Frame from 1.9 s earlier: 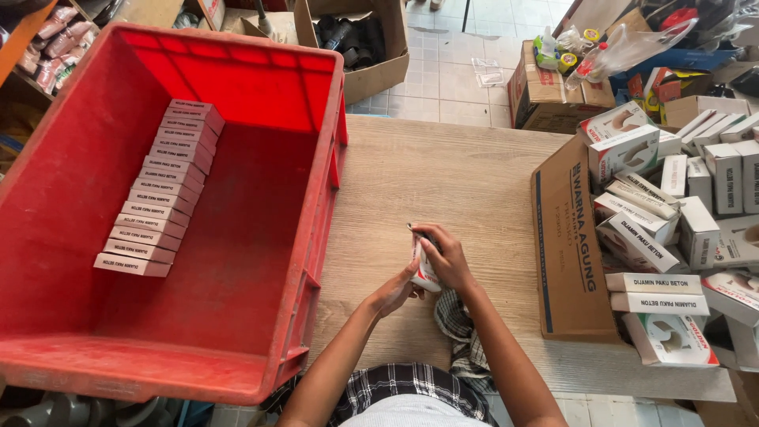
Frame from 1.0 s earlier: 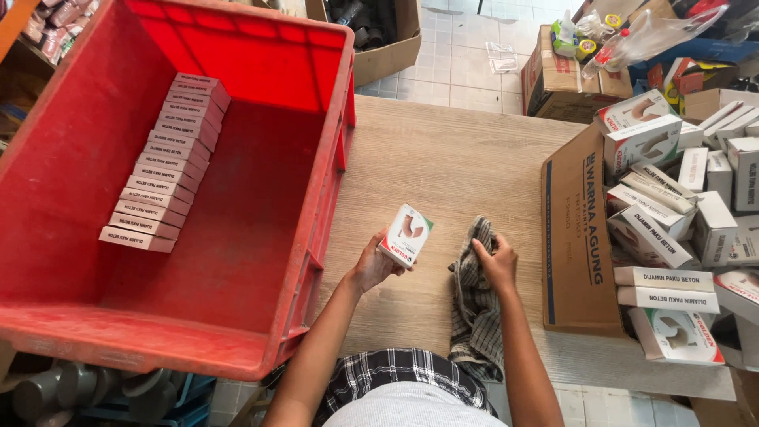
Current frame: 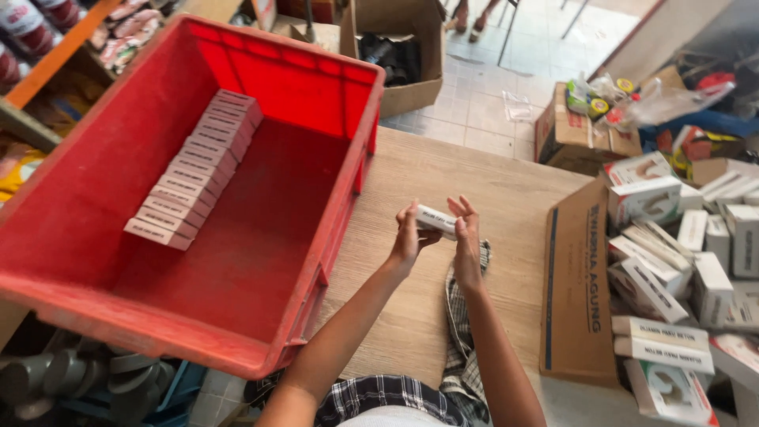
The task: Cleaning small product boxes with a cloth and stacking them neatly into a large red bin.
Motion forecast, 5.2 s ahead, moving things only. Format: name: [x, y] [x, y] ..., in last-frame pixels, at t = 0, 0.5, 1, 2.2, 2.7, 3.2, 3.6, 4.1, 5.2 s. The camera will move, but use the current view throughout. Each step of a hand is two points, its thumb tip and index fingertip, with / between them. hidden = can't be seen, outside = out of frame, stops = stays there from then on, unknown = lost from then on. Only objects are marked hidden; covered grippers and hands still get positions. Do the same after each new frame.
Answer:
small white product box: [436, 222] [307, 171] [122, 204] [153, 235] [153, 237] [139, 226] [129, 221] [129, 239] hidden
left hand: [413, 201]/[414, 210] [292, 162]/[282, 136] [93, 181]/[105, 193] [185, 241]/[167, 241] [201, 247]/[151, 242] [135, 197]/[119, 208] [114, 197]/[112, 209] [127, 197]/[120, 208] [598, 258]/[601, 249]
right hand: [460, 220]/[462, 196] [363, 171]/[373, 124] [134, 186]/[160, 199] [190, 249]/[204, 247] [207, 239]/[208, 232] [186, 259]/[151, 240] [170, 258]/[141, 237] [198, 261]/[183, 237] [561, 314]/[552, 299]

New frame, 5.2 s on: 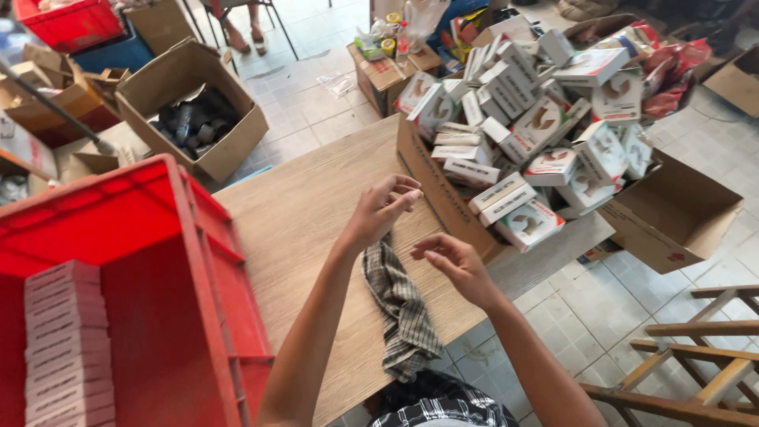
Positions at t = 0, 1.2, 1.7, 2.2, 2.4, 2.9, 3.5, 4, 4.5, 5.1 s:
checkered cloth: [400, 306] [400, 306] [400, 306] [400, 306] [400, 306] [400, 306] [400, 306] [378, 313] [378, 338] [380, 348]
small white product box: [504, 140] [500, 138] [509, 144] [519, 116] [494, 107] [319, 175] [317, 285] [315, 284] [330, 288] [337, 294]
left hand: [417, 194]/[418, 183] [519, 140]/[499, 147] [504, 135]/[494, 136] [497, 122]/[501, 112] [464, 124]/[465, 118] [341, 221]/[323, 206] [360, 312]/[352, 307] [325, 319]/[295, 299] [343, 312]/[310, 272] [343, 327]/[322, 285]
right hand: [422, 253]/[411, 245] [524, 126]/[536, 135] [532, 135]/[549, 150] [549, 147]/[552, 141] [523, 143]/[532, 134] [370, 167]/[368, 159] [326, 251]/[325, 255] [366, 242]/[373, 228] [337, 277]/[329, 274] [329, 324]/[327, 297]

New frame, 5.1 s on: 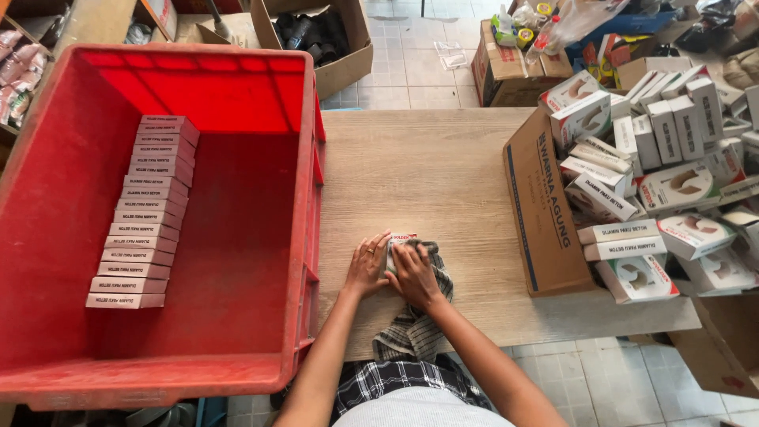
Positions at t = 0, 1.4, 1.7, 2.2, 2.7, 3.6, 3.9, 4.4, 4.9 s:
checkered cloth: [415, 318] [417, 318] [414, 320] [416, 318] [418, 313] [421, 315] [423, 315] [422, 316] [428, 306]
right hand: [385, 273]/[392, 249] [390, 284]/[386, 262] [388, 273]/[389, 250] [389, 277]/[387, 254] [388, 259]/[391, 238] [403, 261]/[405, 239] [405, 269]/[406, 247] [409, 273]/[409, 253] [405, 287]/[402, 266]

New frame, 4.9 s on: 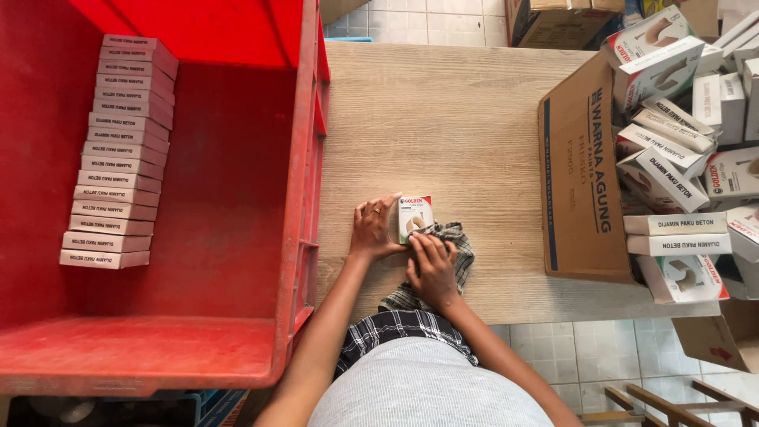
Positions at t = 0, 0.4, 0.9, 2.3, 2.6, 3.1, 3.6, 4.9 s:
right hand: [413, 259]/[412, 236] [409, 253]/[408, 235] [411, 223]/[414, 203] [397, 238]/[397, 214] [392, 230]/[394, 208] [409, 257]/[408, 238] [418, 238]/[419, 222] [406, 221]/[414, 196]

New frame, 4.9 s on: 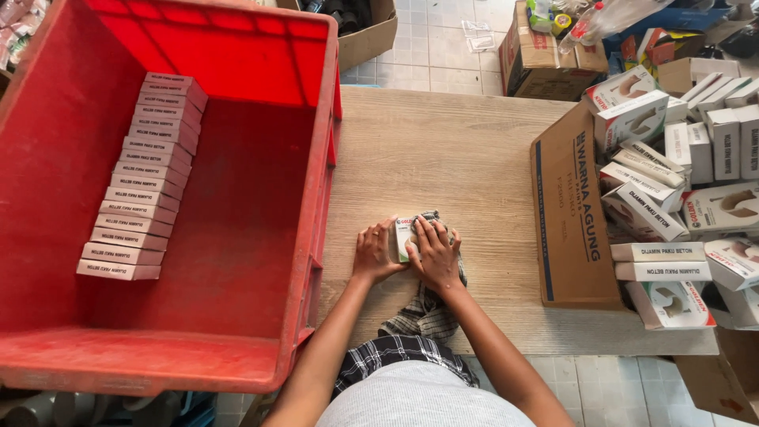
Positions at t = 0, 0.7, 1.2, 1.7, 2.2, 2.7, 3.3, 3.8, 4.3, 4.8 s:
left hand: [407, 267]/[395, 216] [405, 266]/[394, 216] [406, 265]/[397, 217] [406, 266]/[398, 218] [403, 268]/[398, 218] [411, 273]/[397, 223] [412, 263]/[390, 219] [411, 266]/[395, 222] [391, 258]/[391, 225] [431, 272]/[398, 218]
right hand: [408, 246]/[416, 222] [407, 258]/[413, 236] [417, 202]/[420, 218] [428, 228]/[427, 221] [410, 284]/[411, 257] [418, 275]/[435, 251] [410, 264]/[432, 239] [419, 253]/[417, 248] [390, 266]/[392, 244] [441, 247]/[441, 240]

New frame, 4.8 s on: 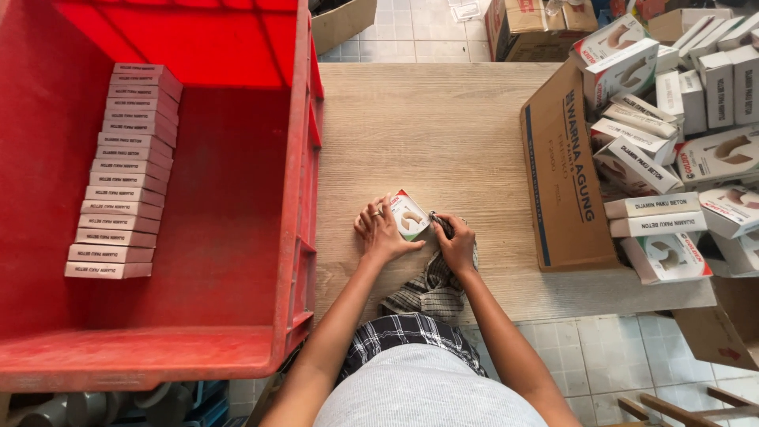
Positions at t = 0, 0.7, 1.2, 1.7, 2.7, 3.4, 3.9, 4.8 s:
checkered cloth: [434, 282] [429, 284] [423, 284] [421, 280] [419, 277] stops
left hand: [424, 247]/[387, 195] [412, 240]/[399, 185] [409, 237]/[397, 185] [404, 235]/[395, 186] [407, 237]/[394, 186] [407, 237]/[393, 185] [401, 248]/[387, 200] [400, 252]/[388, 205]
right hand: [433, 221]/[433, 215] [413, 240]/[407, 232] [405, 241]/[405, 217] [395, 226]/[399, 199] [400, 233]/[398, 198] [405, 235]/[410, 224] [400, 223]/[409, 202] [405, 214]/[411, 199]

